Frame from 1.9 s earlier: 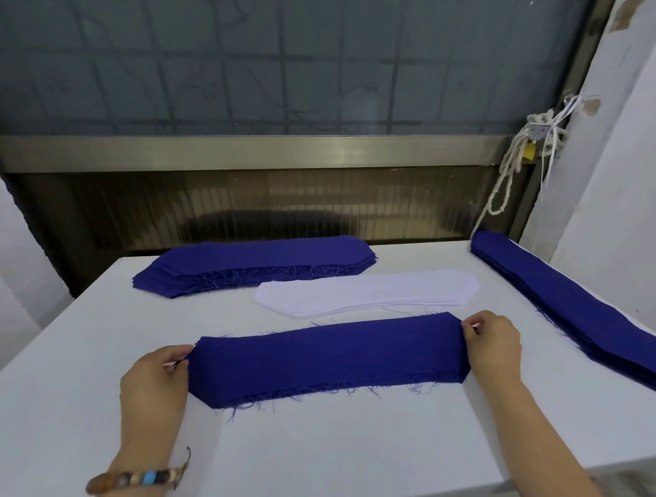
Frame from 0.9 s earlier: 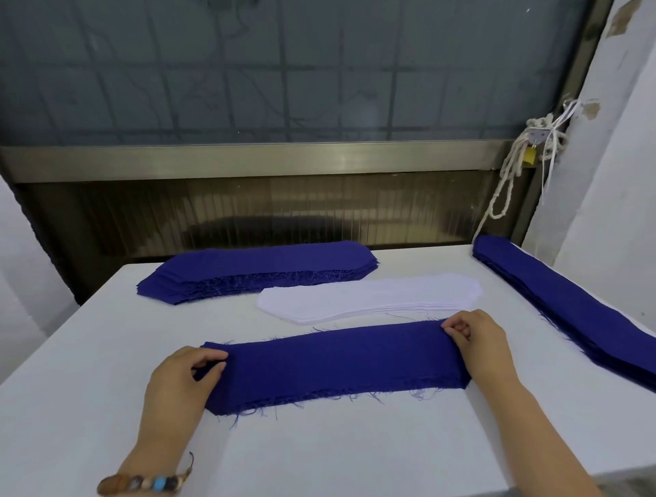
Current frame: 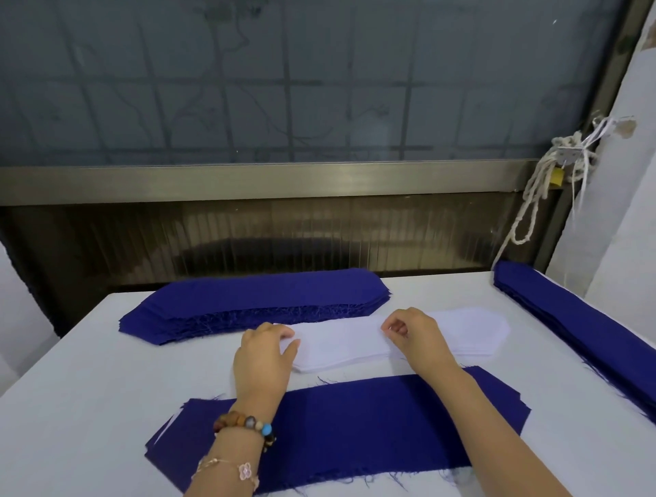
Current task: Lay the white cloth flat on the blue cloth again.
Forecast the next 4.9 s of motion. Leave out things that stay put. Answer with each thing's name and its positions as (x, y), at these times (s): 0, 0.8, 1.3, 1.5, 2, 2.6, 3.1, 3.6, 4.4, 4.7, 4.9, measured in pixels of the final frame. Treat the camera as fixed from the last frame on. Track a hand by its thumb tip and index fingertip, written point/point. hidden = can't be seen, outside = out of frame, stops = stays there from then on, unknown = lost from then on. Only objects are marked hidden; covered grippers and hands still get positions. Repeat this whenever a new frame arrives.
white cloth piece: (377, 336) (377, 336) (371, 337) (371, 336) (372, 330) (379, 332) (387, 330) (386, 333) (367, 319) (356, 341) (351, 366)
left hand: (294, 333)/(290, 328) (289, 332)/(261, 321) (273, 324)/(271, 329) (276, 323)/(282, 317) (286, 322)/(293, 324) (280, 333)/(293, 329) (278, 330)/(279, 317) (276, 331)/(284, 317) (238, 318)/(240, 301) (220, 334)/(223, 319) (198, 361)/(204, 344)
right hand: (388, 328)/(384, 327) (375, 333)/(377, 331) (376, 333)/(377, 331) (376, 333)/(377, 331) (375, 333)/(379, 307) (404, 319)/(406, 314) (467, 319)/(479, 314) (495, 318)/(506, 318) (487, 309)/(487, 324) (485, 322)/(487, 335) (484, 347)/(489, 359)

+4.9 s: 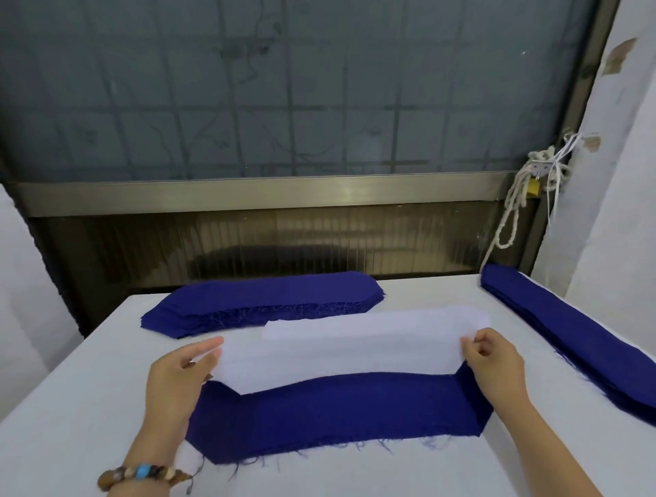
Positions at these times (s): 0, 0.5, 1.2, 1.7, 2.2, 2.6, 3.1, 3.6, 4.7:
white cloth piece: (346, 355) (342, 389) (339, 397) stops
left hand: (214, 348)/(219, 334) (201, 391)/(216, 375) (225, 402)/(219, 383) (202, 393)/(213, 380) (205, 404)/(213, 389) (195, 402)/(208, 386) (182, 413)/(203, 392) (206, 398)/(224, 384) (226, 372)/(234, 361)
right hand: (465, 338)/(469, 349) (469, 361)/(480, 371) (465, 364)/(485, 382) (474, 364)/(483, 374) (472, 368)/(479, 376) (474, 368)/(480, 376) (475, 368)/(479, 374) (474, 364)/(468, 365) (457, 356)/(460, 361)

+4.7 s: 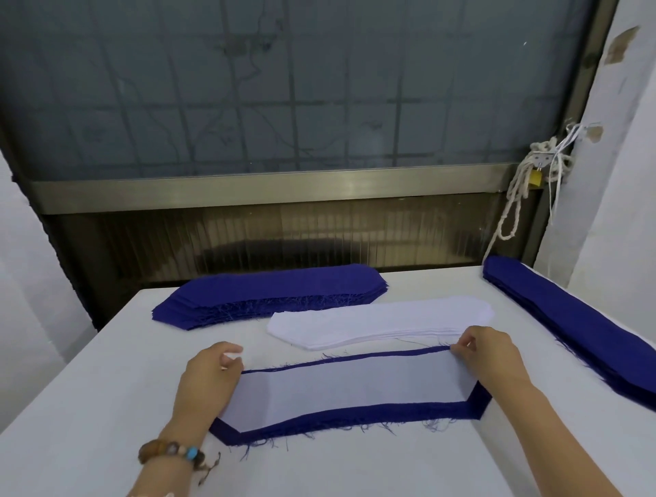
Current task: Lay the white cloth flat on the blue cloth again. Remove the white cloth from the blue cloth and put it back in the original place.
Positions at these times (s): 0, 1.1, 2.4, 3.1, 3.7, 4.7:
white cloth piece: (380, 319) (380, 319) (379, 320) (379, 317) (379, 318) (360, 305)
left hand: (236, 360)/(243, 350) (292, 318)/(267, 307) (280, 311)/(274, 314) (285, 305)/(298, 301) (279, 303)/(287, 297) (256, 305)/(256, 298)
right hand: (459, 345)/(461, 349) (413, 314)/(413, 310) (414, 314)/(411, 313) (420, 316)/(394, 281) (429, 308)/(432, 305) (470, 290)/(471, 292)

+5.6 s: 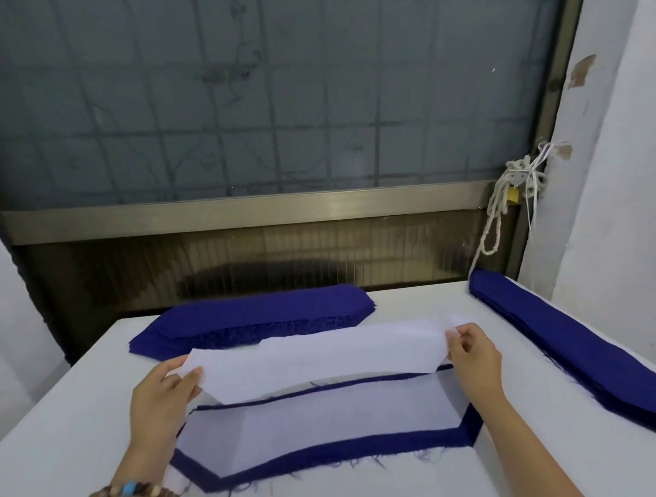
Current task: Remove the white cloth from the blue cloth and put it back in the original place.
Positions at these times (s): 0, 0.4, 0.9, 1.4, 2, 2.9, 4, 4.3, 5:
white cloth piece: (326, 358) (319, 384) (319, 406) (321, 413) (321, 408) (326, 414) (328, 414) stops
left hand: (196, 371)/(190, 362) (183, 396)/(177, 386) (180, 426)/(178, 412) (187, 428)/(183, 418) (182, 420)/(169, 402) (182, 425)/(192, 425) (174, 434)/(184, 422) (175, 434)/(182, 424) (165, 425)/(186, 430)
right hand: (451, 330)/(451, 338) (454, 346)/(454, 356) (455, 366)/(457, 373) (458, 377)/(462, 386) (451, 360)/(459, 371) (461, 378)/(463, 379) (471, 382)/(463, 377) (471, 381)/(462, 373) (450, 375)/(436, 380)

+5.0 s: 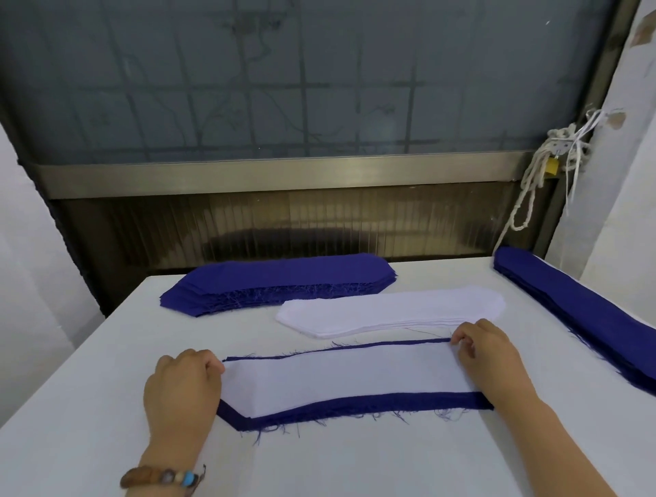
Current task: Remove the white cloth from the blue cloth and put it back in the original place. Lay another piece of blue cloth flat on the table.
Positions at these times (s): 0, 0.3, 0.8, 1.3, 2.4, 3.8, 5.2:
blue cloth piece: (282, 273) (282, 273) (282, 273) (282, 273) (282, 273) (277, 265) (298, 266)
left hand: (198, 369)/(218, 374) (220, 323)/(232, 318) (233, 282)/(233, 274) (232, 276)/(231, 276) (210, 275)/(200, 262) (195, 265)/(196, 265) (206, 273)/(204, 259)
right hand: (471, 343)/(457, 346) (413, 315)/(403, 317) (342, 278)/(336, 268) (330, 273)/(334, 272) (333, 272)/(338, 258) (333, 272)/(339, 239) (392, 253)/(395, 256)

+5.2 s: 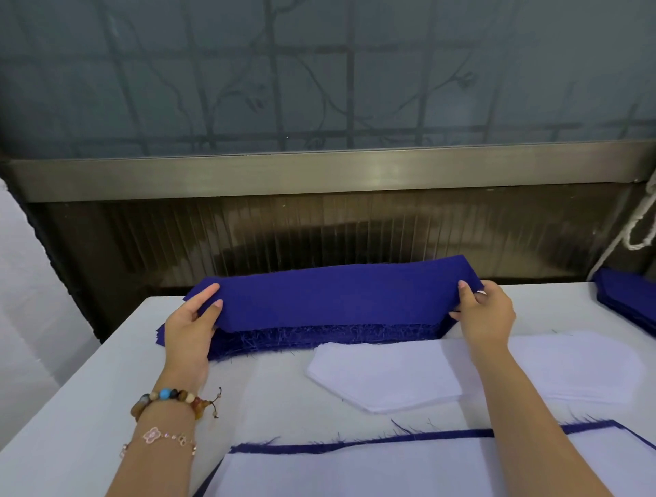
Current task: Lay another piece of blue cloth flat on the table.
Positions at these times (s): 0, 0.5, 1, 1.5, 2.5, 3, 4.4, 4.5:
blue cloth piece: (336, 296) (343, 312) (375, 376) (409, 450) (420, 487) stops
left hand: (215, 302)/(214, 283) (224, 318)/(220, 298) (225, 377)/(219, 347) (241, 448)/(240, 418) (229, 477)/(243, 467) (234, 482)/(243, 468) (192, 488)/(222, 475) (194, 478)/(220, 461)
right hand: (464, 281)/(468, 284) (481, 294)/(481, 301) (546, 354)/(560, 366) (617, 416)/(630, 434) (630, 442)/outside (632, 452)/(651, 454) outside/(655, 449) outside

